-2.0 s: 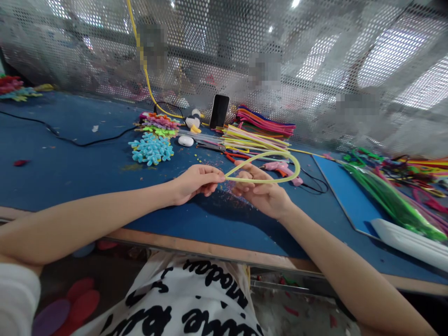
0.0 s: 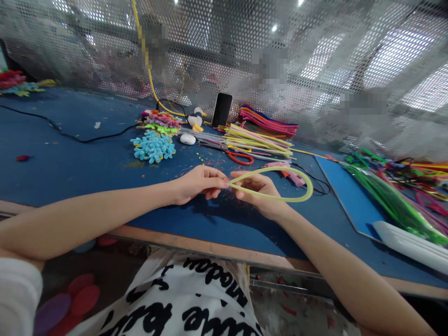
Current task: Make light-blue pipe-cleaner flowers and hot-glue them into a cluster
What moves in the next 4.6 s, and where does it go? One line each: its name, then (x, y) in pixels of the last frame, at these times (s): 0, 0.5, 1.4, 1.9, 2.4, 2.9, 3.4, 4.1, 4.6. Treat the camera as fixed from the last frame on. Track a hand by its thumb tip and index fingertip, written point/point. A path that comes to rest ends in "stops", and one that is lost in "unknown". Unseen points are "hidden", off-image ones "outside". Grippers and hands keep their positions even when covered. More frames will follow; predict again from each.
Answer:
pale yellow pipe cleaner: (311, 188) (313, 184) (302, 171) (292, 161) (287, 159) (286, 158) (274, 163) (235, 185) (230, 195)
left hand: (232, 185)/(227, 190) (235, 193)/(227, 194) (228, 183)/(223, 186) (223, 177)/(218, 178) (220, 174)/(216, 176) (218, 174)/(215, 175) (216, 174)/(224, 185) (238, 192)/(229, 194) (237, 201)/(226, 205)
right hand: (235, 197)/(230, 176) (235, 192)/(236, 187) (255, 179)/(257, 174) (268, 169)/(272, 169) (273, 165)/(271, 160) (275, 164)/(274, 160) (269, 167)/(262, 165) (237, 187)/(235, 181) (232, 191)/(231, 196)

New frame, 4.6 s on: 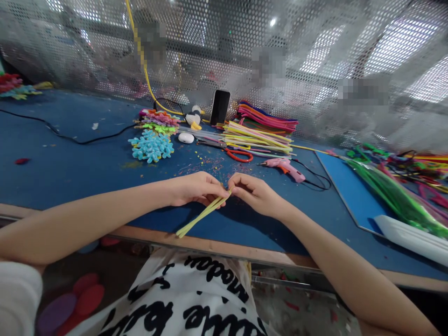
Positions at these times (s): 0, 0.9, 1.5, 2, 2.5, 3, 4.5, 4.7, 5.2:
pale yellow pipe cleaner: (229, 193) (232, 187) (234, 200) (225, 202) (235, 197) (233, 179) (227, 180) stops
left hand: (235, 199)/(225, 203) (231, 195)/(227, 196) (233, 208)/(225, 208) (221, 203)/(219, 205) (234, 204)/(228, 205) (232, 189)/(228, 192) (235, 182)/(225, 188) stops
right hand: (231, 188)/(230, 193) (234, 189)/(230, 190) (233, 203)/(230, 202) (225, 199)/(239, 201) (231, 188)/(241, 201) (232, 177)/(233, 194) (231, 182)/(232, 193) (233, 181)/(233, 190) (239, 181)/(233, 186)

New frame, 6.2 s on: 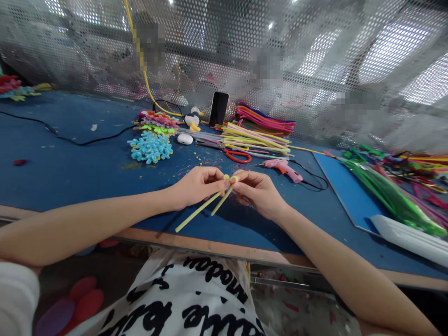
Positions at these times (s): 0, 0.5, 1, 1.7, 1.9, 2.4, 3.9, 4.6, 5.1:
pale yellow pipe cleaner: (228, 178) (229, 183) (229, 185) (226, 191) (227, 177) (229, 192) (230, 174) stops
left hand: (237, 186)/(224, 190) (235, 192)/(223, 195) (231, 193)/(223, 194) (222, 190)/(217, 195) (227, 184)/(216, 188) (232, 202)/(218, 203) (225, 174)/(230, 173) (232, 184)/(226, 182) (232, 199)/(228, 185)
right hand: (233, 185)/(233, 184) (232, 189)/(233, 181) (234, 187)/(232, 188) (224, 189)/(230, 199) (237, 182)/(230, 182) (232, 198)/(231, 205) (228, 184)/(226, 192) (227, 185)/(228, 189) (232, 177)/(228, 180)

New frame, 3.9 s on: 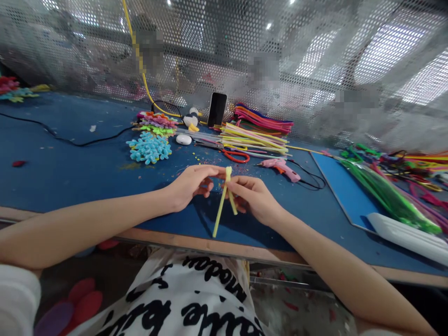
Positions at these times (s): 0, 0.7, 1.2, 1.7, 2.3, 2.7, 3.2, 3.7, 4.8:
left hand: (223, 174)/(228, 173) (230, 184)/(224, 182) (231, 198)/(226, 185) (235, 192)/(228, 193) (226, 187)/(220, 192) (226, 187)/(220, 190) (231, 187)/(226, 188) (236, 197)/(228, 196) (233, 184)/(227, 186)
right hand: (226, 183)/(225, 191) (225, 185)/(226, 188) (231, 176)/(226, 180) (232, 174)/(228, 179) (231, 181)/(241, 188) (232, 178)/(234, 184) (227, 183)/(233, 193) stops

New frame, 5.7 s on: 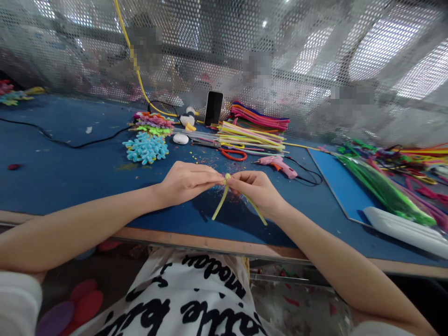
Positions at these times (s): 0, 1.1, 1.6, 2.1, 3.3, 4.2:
pale yellow pipe cleaner: (227, 178) (224, 190) (222, 192) (225, 180) (223, 174) (222, 176)
left hand: (218, 184)/(225, 183) (228, 187)/(227, 185) (229, 184)/(225, 188) (223, 182)/(218, 187) (226, 178)/(219, 183) (225, 179)/(221, 183)
right hand: (225, 179)/(230, 190) (222, 194)/(232, 201) (221, 192)/(231, 201) (229, 175)/(227, 185) (223, 181)/(222, 183) (227, 179)/(227, 188)

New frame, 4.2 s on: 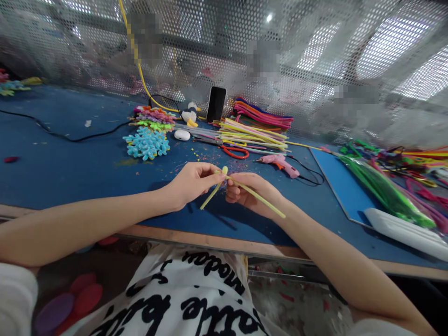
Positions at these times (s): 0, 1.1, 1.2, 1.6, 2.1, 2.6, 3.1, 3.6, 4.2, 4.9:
left hand: (228, 177)/(223, 181) (234, 177)/(226, 184) (234, 176)/(226, 184) (233, 182)/(226, 186) (225, 185)/(224, 188) (222, 184)/(220, 186) (226, 181)/(221, 186) (230, 186)/(226, 189) (226, 180)/(221, 185) (231, 181)/(225, 183)
right hand: (230, 177)/(230, 187) (229, 184)/(231, 180) (228, 184)/(229, 181) (232, 183)/(229, 181) (234, 184)/(230, 184) (231, 181)/(230, 187) (236, 178)/(229, 177) (235, 184)/(228, 184) (235, 172)/(234, 190) (234, 174)/(236, 188)

